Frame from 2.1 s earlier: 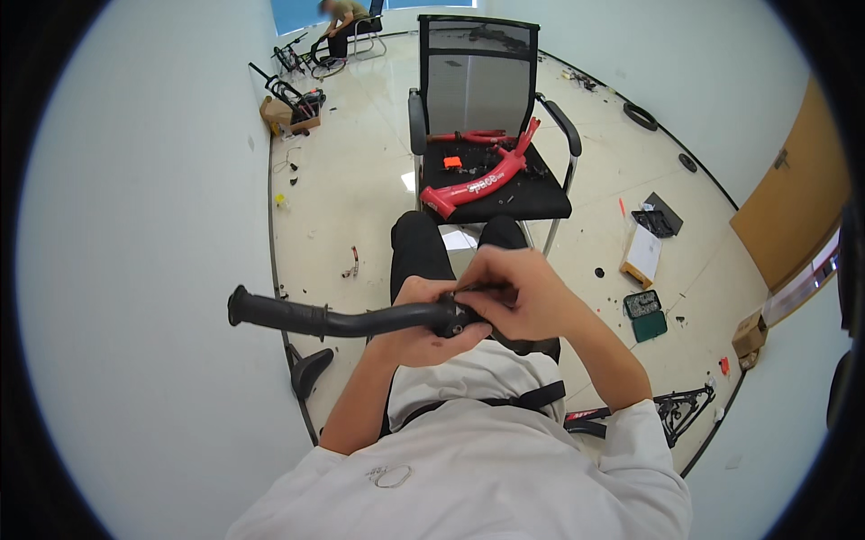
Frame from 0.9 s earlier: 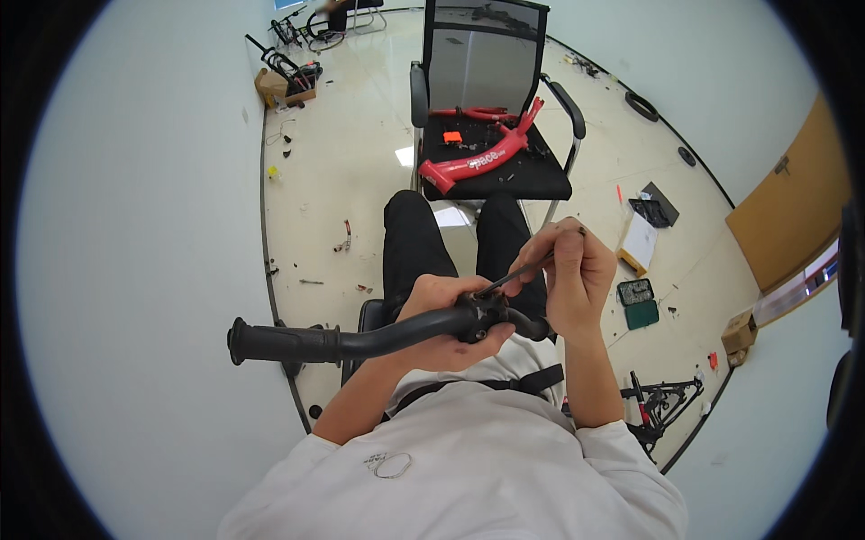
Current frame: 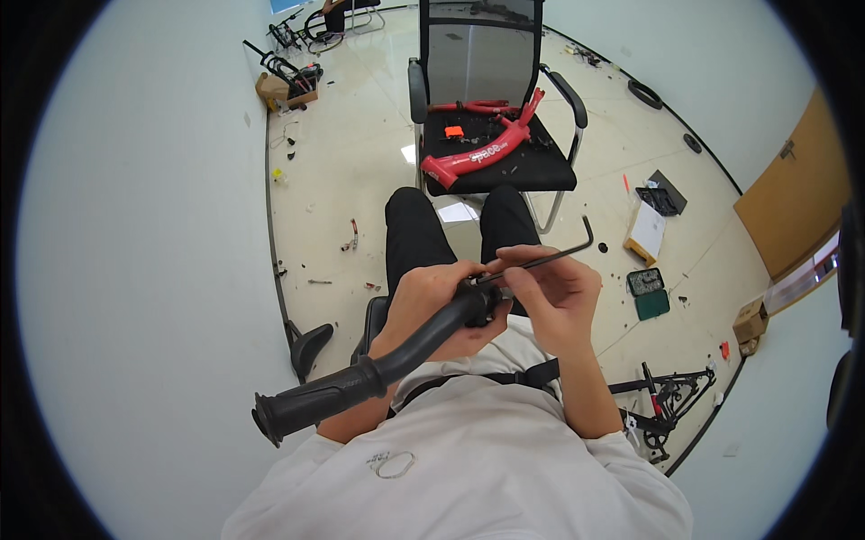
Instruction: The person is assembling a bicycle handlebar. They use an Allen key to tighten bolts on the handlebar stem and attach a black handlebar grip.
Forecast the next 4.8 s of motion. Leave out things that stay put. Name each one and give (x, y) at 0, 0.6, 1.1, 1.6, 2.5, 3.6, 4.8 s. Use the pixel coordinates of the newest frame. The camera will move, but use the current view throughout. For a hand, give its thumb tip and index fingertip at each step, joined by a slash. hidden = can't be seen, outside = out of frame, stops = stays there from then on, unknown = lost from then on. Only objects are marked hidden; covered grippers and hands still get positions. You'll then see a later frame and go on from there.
black handlebar with stem and grips: (477, 301) (477, 302) (473, 301) (474, 301) (479, 310) (465, 298) (460, 291)
black Allen key: (543, 259) (549, 276) (542, 280) (548, 287) (553, 290) (550, 275) (535, 250)
left hand: (502, 309)/(485, 282) (499, 313)/(485, 284) (490, 308)/(482, 280) (487, 311)/(480, 281) (501, 320)/(489, 298) (489, 308)/(482, 278) (478, 299)/(472, 270)
right hand: (505, 275)/(503, 263) (499, 289)/(501, 280) (495, 293)/(499, 283) (494, 293)/(497, 288) (497, 302)/(494, 289) (510, 281)/(508, 269) (501, 264)/(493, 249)

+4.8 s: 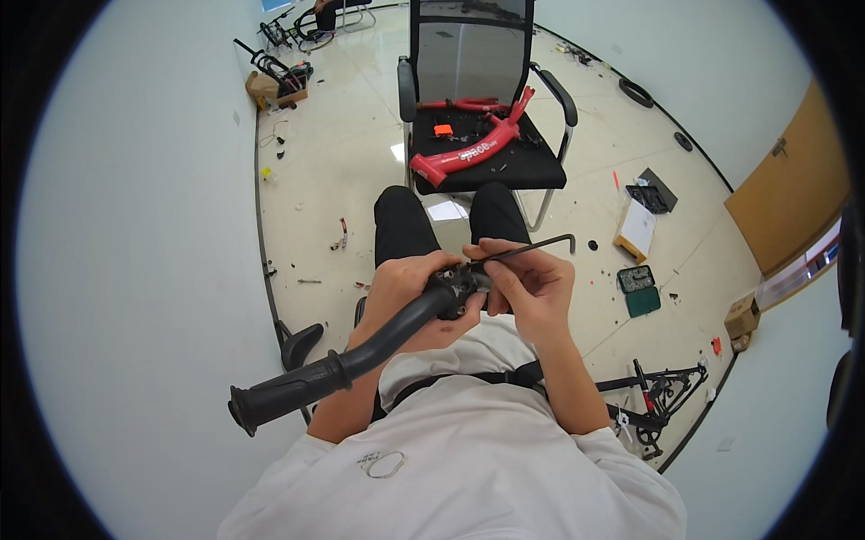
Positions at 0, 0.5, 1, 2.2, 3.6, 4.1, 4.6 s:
black Allen key: (524, 248) (528, 249) (545, 249) (529, 254) (524, 256) (527, 264) (534, 271)
right hand: (490, 263)/(482, 248) (492, 259)/(489, 257) (511, 261)/(504, 256) (488, 284)/(483, 267) (486, 281)/(494, 283) (493, 289)/(489, 280) (495, 289)/(496, 283)

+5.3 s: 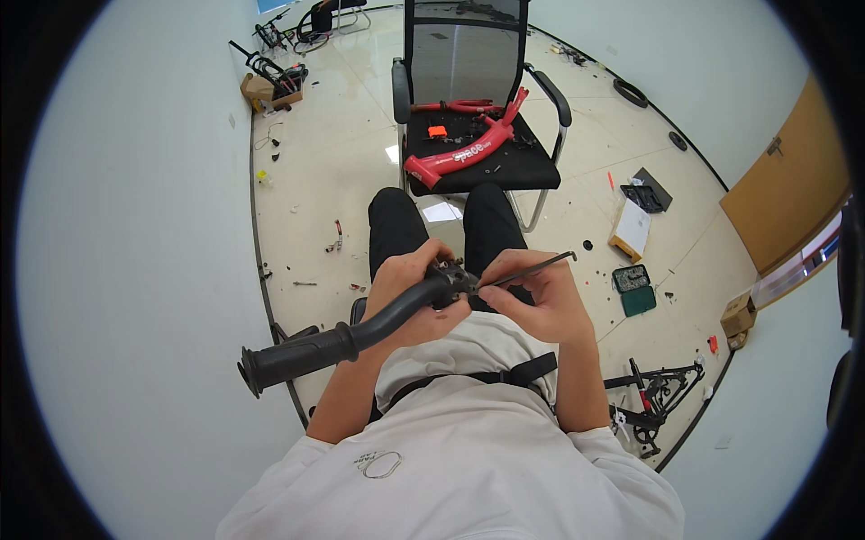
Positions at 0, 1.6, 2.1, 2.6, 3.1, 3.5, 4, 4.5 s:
right hand: (488, 292)/(486, 284) (483, 294)/(476, 286) (484, 294)/(481, 290) (490, 289)/(480, 288) (487, 291)/(485, 292) (496, 290)/(491, 288) (492, 284)/(488, 276) (482, 282)/(476, 267)

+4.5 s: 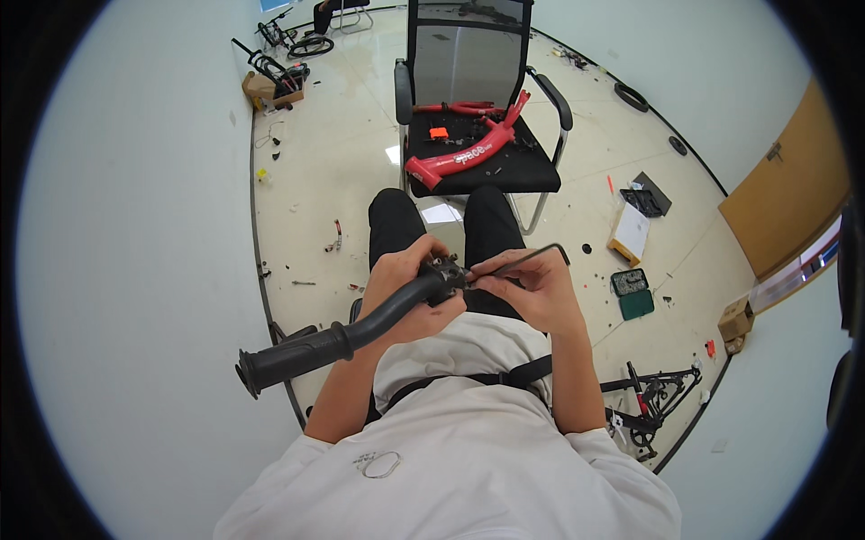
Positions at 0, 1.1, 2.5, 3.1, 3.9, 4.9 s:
black Allen key: (520, 261) (493, 254) (493, 283) (468, 266) (468, 258) (476, 260)
left hand: (449, 292)/(442, 263) (449, 286)/(436, 256) (457, 299)/(448, 271) (454, 283)/(439, 254) (456, 283)/(436, 254) (461, 278)/(443, 247)
right hand: (483, 285)/(477, 270) (468, 280)/(473, 279) (478, 289)/(489, 286) (467, 280)/(473, 270) (468, 272)/(473, 264) (470, 267)/(478, 268)

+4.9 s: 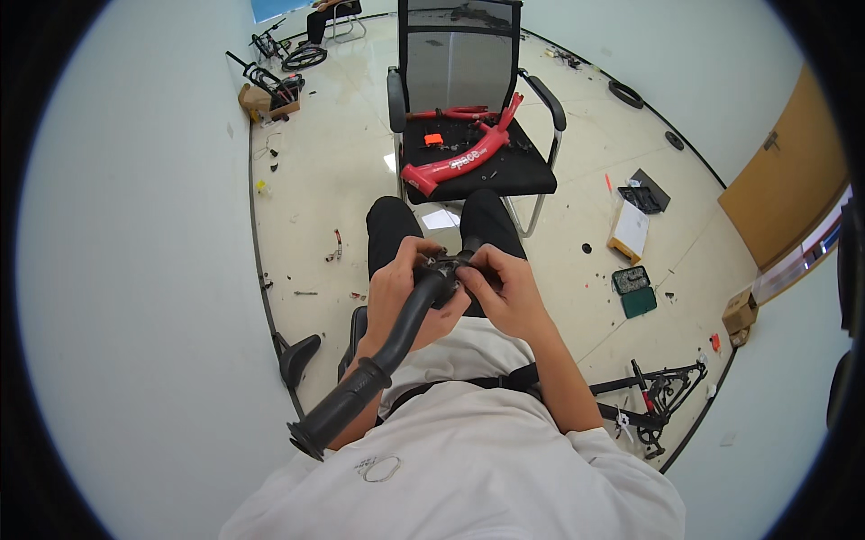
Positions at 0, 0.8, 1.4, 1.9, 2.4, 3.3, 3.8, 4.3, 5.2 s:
black handlebar with stem and grips: (439, 277) (436, 274) (439, 275) (447, 285) (452, 296) (457, 301) (458, 300) (456, 299) (456, 292)
black Allen key: (470, 265) (473, 266) (474, 266) (509, 227) (500, 247) (491, 262) stops
left hand: (455, 283)/(436, 253) (458, 284)/(434, 257) (457, 284)/(435, 257) (461, 294)/(446, 267) (462, 309)/(449, 276) (470, 319)/(450, 282) (473, 321)/(451, 281) (471, 321)/(450, 279) (463, 311)/(450, 269)
right hand: (464, 272)/(473, 272) (462, 267)/(463, 267) (468, 275)/(465, 259) (510, 240)/(500, 219) (481, 259)/(484, 268) (470, 276)/(476, 279) (471, 282)/(477, 277) (470, 279)/(476, 274) (473, 276)/(476, 267)

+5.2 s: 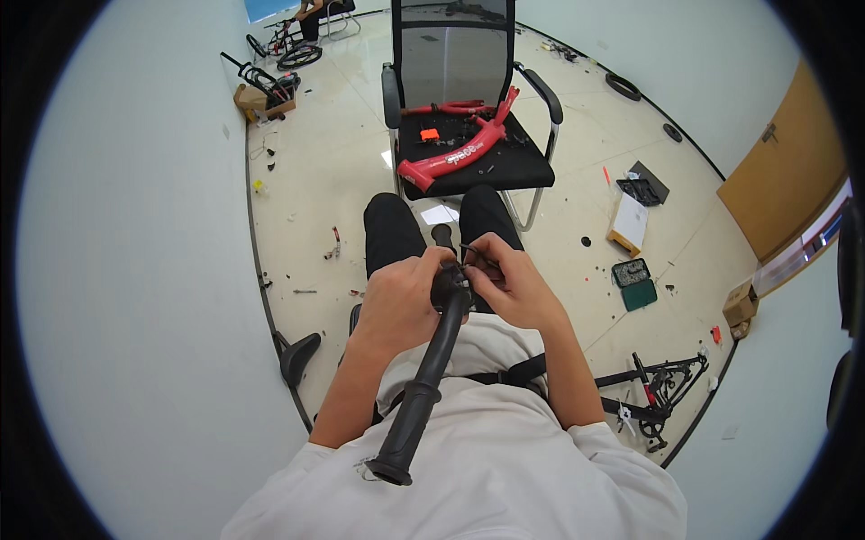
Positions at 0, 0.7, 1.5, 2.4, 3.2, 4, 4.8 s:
black handlebar with stem and grips: (453, 288) (455, 291) (455, 315) (454, 301) (462, 286) (454, 292) (455, 289)
black Allen key: (482, 259) (487, 266) (495, 259) (483, 248) (521, 241) hidden hidden
left hand: (460, 307)/(447, 265) (451, 290)/(455, 263) (462, 319)/(457, 286) (457, 309)/(458, 278) (469, 301)/(463, 269) (454, 308)/(456, 278) (454, 307)/(451, 280)
right hand: (470, 271)/(473, 262) (473, 269)/(482, 269) (480, 285)/(493, 275) (479, 272)/(483, 264) (505, 244)/(518, 259) (463, 275)/(470, 281) (466, 281)/(472, 278)

